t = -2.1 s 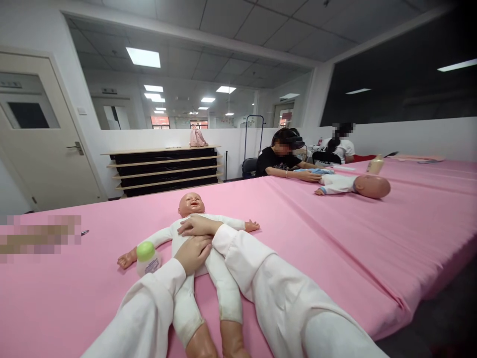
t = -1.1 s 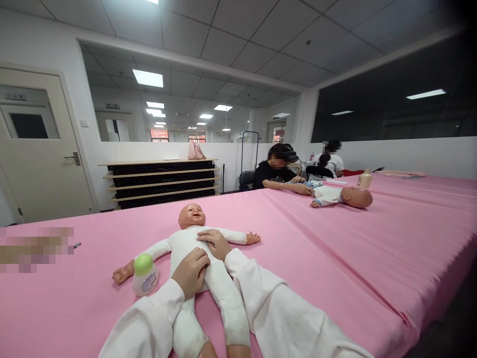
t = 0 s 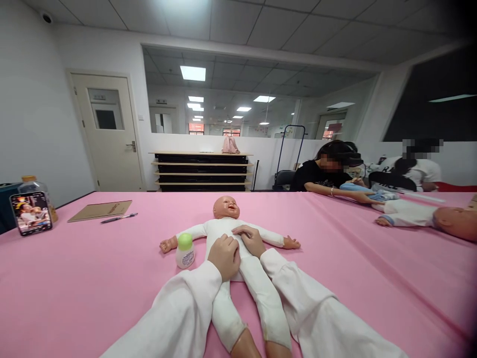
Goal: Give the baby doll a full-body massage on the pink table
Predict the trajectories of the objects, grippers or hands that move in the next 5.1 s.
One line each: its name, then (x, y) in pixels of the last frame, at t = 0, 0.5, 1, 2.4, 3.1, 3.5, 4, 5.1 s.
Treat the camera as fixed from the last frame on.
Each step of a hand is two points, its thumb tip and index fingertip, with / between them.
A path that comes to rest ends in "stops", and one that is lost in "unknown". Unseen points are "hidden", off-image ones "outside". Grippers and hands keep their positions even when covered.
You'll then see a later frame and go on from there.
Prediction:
left hand: (236, 249)/(238, 252) (239, 256)/(252, 253) (231, 250)/(238, 253) (235, 250)/(239, 258) (239, 256)/(251, 252) (226, 248)/(235, 245) (238, 259)/(249, 262) (233, 252)/(238, 259)
right hand: (242, 234)/(233, 235) (225, 226)/(216, 226) (240, 233)/(233, 233) (235, 241)/(234, 246) (213, 233)/(206, 237) (235, 232)/(227, 230) (222, 237)/(215, 243) (232, 237)/(226, 240)

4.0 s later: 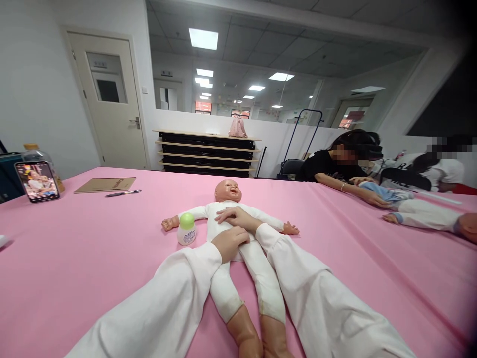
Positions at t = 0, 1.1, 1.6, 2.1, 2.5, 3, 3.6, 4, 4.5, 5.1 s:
small lotion bottle with green cap: (187, 230) (187, 230) (187, 230) (187, 230) (187, 230) (187, 230) (174, 230) stops
left hand: (239, 241)/(250, 245) (235, 234)/(239, 241) (244, 242)/(252, 240) (229, 230)/(237, 226) (231, 228)/(236, 232) (223, 215)/(224, 209) (201, 216)/(199, 204) (205, 216)/(208, 207) (205, 214)/(206, 200) (196, 216)/(189, 201)
right hand: (225, 220)/(217, 225) (234, 221)/(229, 223) (216, 219)/(204, 226) (234, 215)/(225, 213) (245, 233)/(236, 233) (236, 217)/(232, 208) (259, 217)/(264, 210) (249, 220)/(251, 212) (258, 221)/(256, 205) (263, 221)/(272, 207)

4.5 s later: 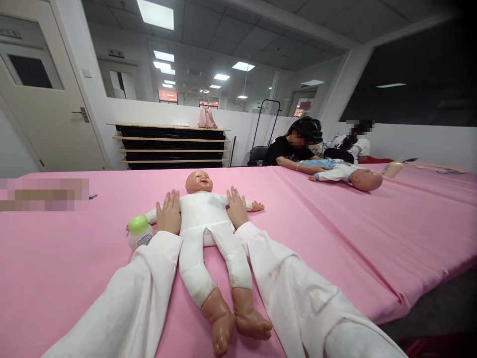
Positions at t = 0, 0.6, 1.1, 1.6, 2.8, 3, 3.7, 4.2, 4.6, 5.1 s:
left hand: (177, 208)/(177, 194) (167, 212)/(157, 198) (175, 212)/(177, 203) (175, 211)/(176, 196) (174, 212)/(176, 202) (172, 211)/(170, 199) (174, 210)/(174, 198) (173, 211)/(173, 203) (180, 209)/(185, 198) (179, 210)/(182, 198)
right hand: (231, 206)/(228, 192) (235, 206)/(242, 192) (230, 207)/(228, 198) (227, 204)/(224, 191) (226, 209)/(227, 201) (227, 208)/(229, 200) (226, 208)/(228, 199) (227, 207)/(231, 197) (223, 204)/(221, 194) (228, 204)/(225, 191)

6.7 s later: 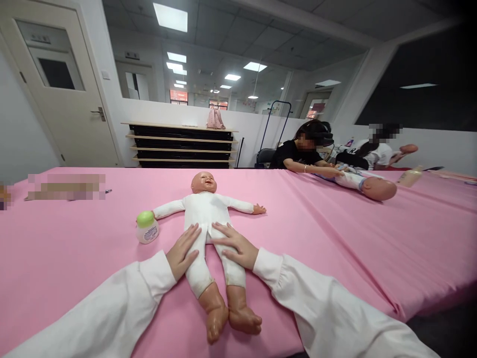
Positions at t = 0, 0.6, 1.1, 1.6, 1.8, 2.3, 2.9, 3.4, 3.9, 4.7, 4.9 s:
left hand: (196, 246)/(202, 231) (200, 268)/(212, 263) (201, 263)/(212, 254) (198, 255)/(206, 237) (200, 265)/(212, 258) (201, 265)/(212, 256) (198, 268)/(211, 263) (194, 255)/(204, 242) (195, 256)/(205, 244) (194, 263)/(207, 256) (198, 259)/(208, 247)
right hand: (220, 247)/(209, 236) (226, 287)/(209, 280) (221, 260)/(209, 245) (224, 251)/(215, 232) (221, 267)/(210, 263) (222, 263)/(211, 253) (223, 270)/(212, 270) (224, 259)/(212, 249) (226, 259)/(212, 246) (232, 271)/(213, 266) (227, 262)/(212, 249)

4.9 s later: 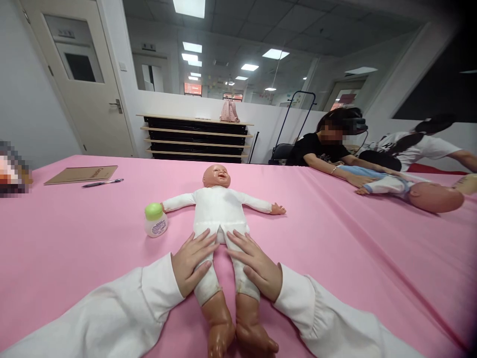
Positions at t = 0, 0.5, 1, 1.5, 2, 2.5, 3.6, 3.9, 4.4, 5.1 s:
left hand: (209, 263)/(220, 249) (208, 261)/(220, 247) (207, 261)/(220, 251) (208, 262)/(220, 252) (209, 260)/(219, 249) (210, 263)/(221, 250) (209, 266)/(221, 257) (208, 266)/(220, 247) (206, 262)/(219, 249) (208, 268)/(221, 264)
right hand: (243, 271)/(225, 253) (240, 273)/(224, 248) (240, 276)/(223, 256) (239, 275)/(223, 256) (240, 274)/(224, 257) (239, 275)/(224, 256) (238, 275)/(224, 262) (238, 285)/(222, 262) (241, 279)/(224, 256) (243, 283)/(225, 275)

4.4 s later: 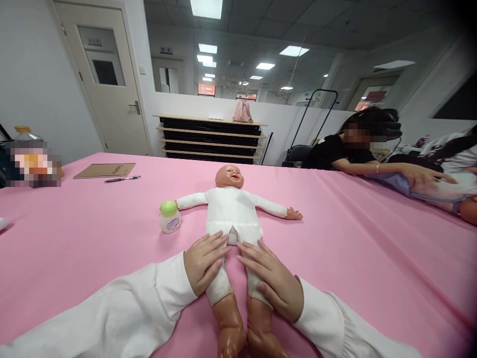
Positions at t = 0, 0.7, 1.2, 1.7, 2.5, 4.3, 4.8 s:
left hand: (219, 262)/(232, 251) (220, 269)/(233, 266) (220, 268)/(234, 265) (221, 272)/(234, 268) (220, 263)/(232, 252) (193, 230)/(200, 215) (190, 228)/(196, 214)
right hand: (255, 284)/(237, 259) (256, 288)/(237, 278) (254, 294)/(236, 281) (254, 296)/(236, 285) (255, 284)/(238, 260) (292, 210)/(291, 207) (285, 215)/(291, 209)

